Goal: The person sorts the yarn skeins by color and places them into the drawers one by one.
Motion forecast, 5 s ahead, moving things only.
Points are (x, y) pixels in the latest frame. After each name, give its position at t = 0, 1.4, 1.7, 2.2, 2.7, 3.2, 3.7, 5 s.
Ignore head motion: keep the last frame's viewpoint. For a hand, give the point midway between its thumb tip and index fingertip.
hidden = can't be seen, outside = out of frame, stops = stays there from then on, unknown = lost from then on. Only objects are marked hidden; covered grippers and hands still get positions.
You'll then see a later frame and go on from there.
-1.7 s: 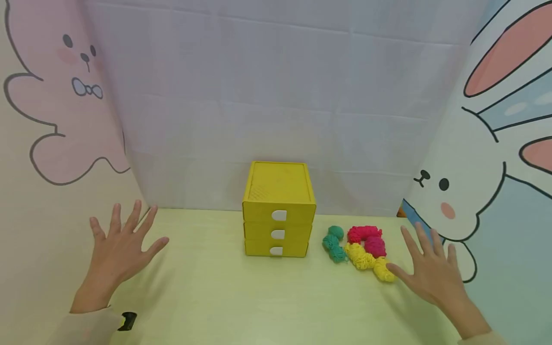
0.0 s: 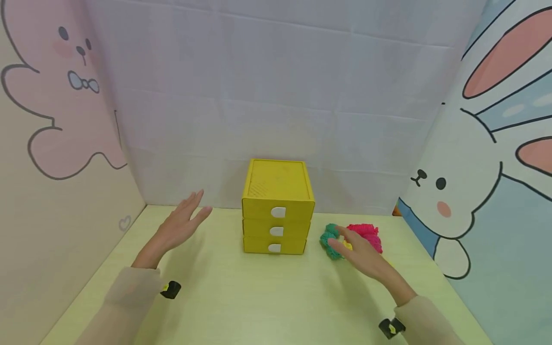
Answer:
left hand: (204, 198) (242, 177) (248, 174) (250, 171) stops
right hand: (330, 235) (291, 222) (286, 218) (283, 217) (278, 214) (277, 208) (276, 207) (276, 216)

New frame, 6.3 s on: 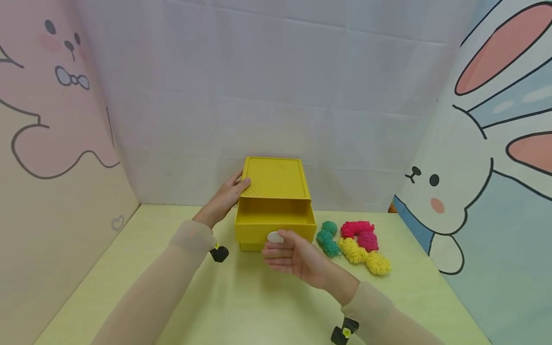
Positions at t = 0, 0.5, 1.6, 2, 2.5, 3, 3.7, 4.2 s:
yellow top drawer with white handle: (275, 224) (275, 230) (274, 235) stops
right hand: (270, 239) (269, 247) (268, 256) (270, 258) (314, 267) (349, 256) (349, 245) (347, 250)

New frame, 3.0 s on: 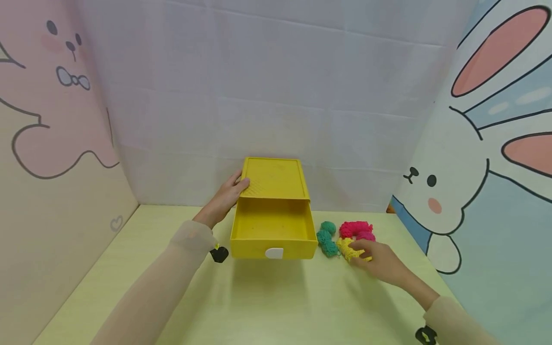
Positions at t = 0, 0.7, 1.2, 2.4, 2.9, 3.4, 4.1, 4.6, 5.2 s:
long yellow yarn skein: (349, 249) (350, 250) (349, 249) (328, 206) (285, 209) (266, 218) (255, 225) stops
right hand: (347, 255) (347, 245) (345, 250) (323, 208) (281, 209) (261, 218) (249, 225) (257, 218) (313, 207)

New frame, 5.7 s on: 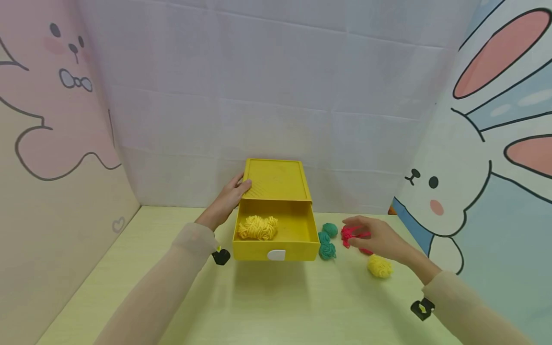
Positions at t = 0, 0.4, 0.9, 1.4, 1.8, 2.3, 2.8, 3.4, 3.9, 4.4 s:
round yellow yarn ball: (379, 266) (379, 266) (378, 267) (376, 267) (371, 266) (360, 248) (338, 228) (311, 214) (301, 216) (290, 225)
right hand: (344, 232) (363, 247) (370, 262) (367, 267) (361, 265) (350, 249) (327, 229) (302, 217) (291, 219) (281, 225)

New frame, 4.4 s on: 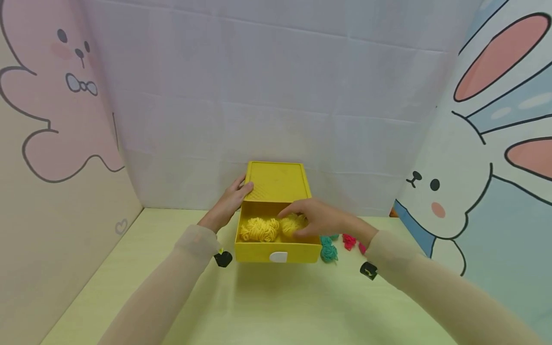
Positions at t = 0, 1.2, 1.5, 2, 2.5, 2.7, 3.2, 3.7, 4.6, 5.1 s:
yellow top drawer with white handle: (279, 241) (279, 241) (279, 241) (279, 241) (279, 241) (279, 241) (279, 241) (278, 240) (278, 227) (277, 216)
right hand: (283, 227) (281, 228) (290, 221) (316, 218) (324, 237) (322, 249) (303, 271) (277, 262) (272, 238) (271, 222)

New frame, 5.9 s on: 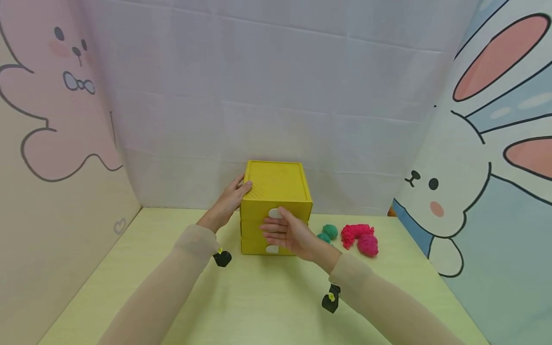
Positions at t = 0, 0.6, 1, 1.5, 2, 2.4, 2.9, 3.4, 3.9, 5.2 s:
yellow middle drawer with white handle: (259, 230) (259, 230) (259, 230) (259, 230) (259, 230) (270, 216) (272, 219) (273, 223) (260, 217) (257, 227)
right hand: (269, 215) (276, 219) (288, 225) (289, 234) (275, 230) (268, 229) (268, 230) (268, 239) (265, 244) (263, 262)

